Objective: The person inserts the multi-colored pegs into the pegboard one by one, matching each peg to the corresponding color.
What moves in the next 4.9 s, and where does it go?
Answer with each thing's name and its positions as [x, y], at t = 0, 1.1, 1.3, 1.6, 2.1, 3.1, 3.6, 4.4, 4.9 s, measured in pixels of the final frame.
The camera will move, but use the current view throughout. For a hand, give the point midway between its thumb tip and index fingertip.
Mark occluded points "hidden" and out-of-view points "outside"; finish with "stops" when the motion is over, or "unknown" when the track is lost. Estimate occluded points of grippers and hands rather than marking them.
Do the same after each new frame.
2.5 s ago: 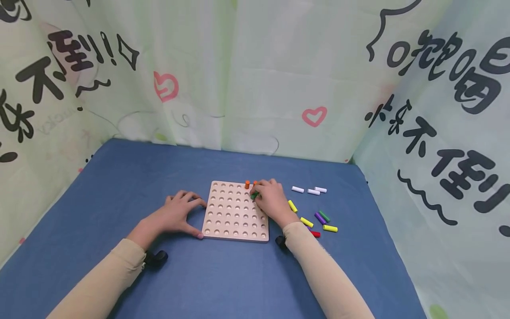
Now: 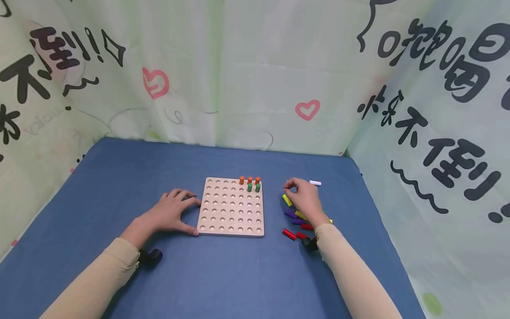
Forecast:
green peg: hidden [321, 207] [323, 204] [322, 199] [317, 195] [276, 186] [256, 183] [243, 186] [243, 187]
right hand: [290, 189] [327, 204] [327, 202] [327, 199] [321, 195] [285, 183] [269, 179] [253, 182] [252, 185]

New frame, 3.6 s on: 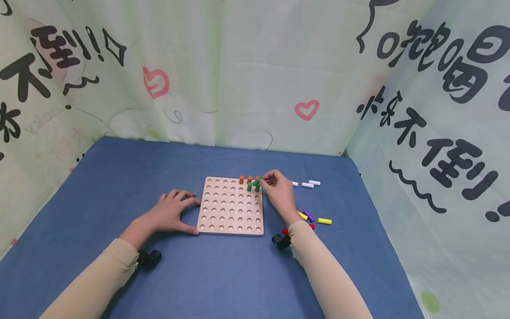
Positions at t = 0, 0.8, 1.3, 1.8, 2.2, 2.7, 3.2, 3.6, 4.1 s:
green peg: [256, 183] [242, 185] stops
right hand: [269, 179] [253, 182] [252, 185] [251, 185] [256, 185] [271, 185] [287, 192] [291, 195] [288, 191]

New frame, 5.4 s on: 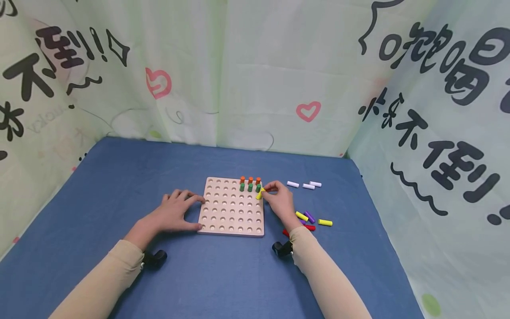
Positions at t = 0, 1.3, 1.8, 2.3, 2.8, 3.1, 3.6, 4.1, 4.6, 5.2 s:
yellow peg: [302, 216] hidden [298, 214] [296, 213] [296, 207] [290, 203] [278, 194] [266, 190] [256, 191] [251, 192]
right hand: [270, 190] [289, 198] [304, 213] [302, 212] [300, 206] [296, 203] [284, 195] [273, 189] [265, 188] [261, 189]

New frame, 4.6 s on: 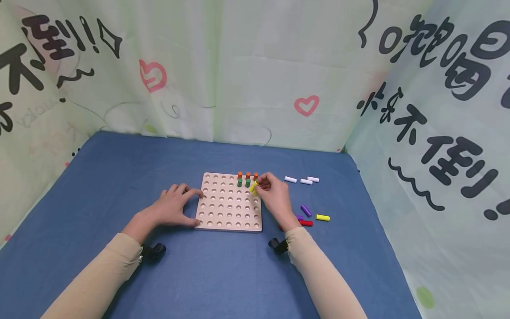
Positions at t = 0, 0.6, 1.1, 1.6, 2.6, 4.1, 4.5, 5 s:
yellow peg: [323, 217] [323, 217] [323, 217] [323, 217] hidden [320, 214] [310, 209] [293, 198]
right hand: [263, 184] [259, 185] [258, 187] [259, 191] [317, 207] [324, 214] [316, 207] [301, 196]

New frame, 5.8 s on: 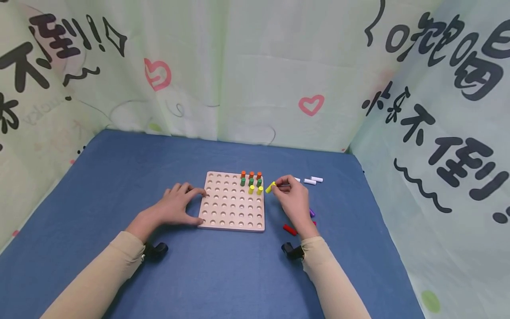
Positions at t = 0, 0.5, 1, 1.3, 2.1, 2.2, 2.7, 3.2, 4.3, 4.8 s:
yellow peg: [270, 187] [253, 182] [244, 183] [242, 185] stops
right hand: [280, 185] [265, 179] [256, 180] [254, 181] [252, 185] [251, 185] [251, 186] [251, 186] [266, 187] [284, 194]

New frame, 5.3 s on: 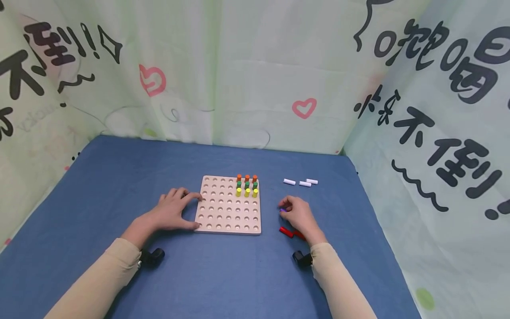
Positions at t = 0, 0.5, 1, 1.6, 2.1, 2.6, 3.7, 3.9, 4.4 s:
purple peg: [283, 210] [280, 206] [273, 198] [258, 200] stops
right hand: [286, 208] [284, 204] [277, 198] [266, 194] [264, 196] [262, 199] [279, 206] [286, 209] [295, 217]

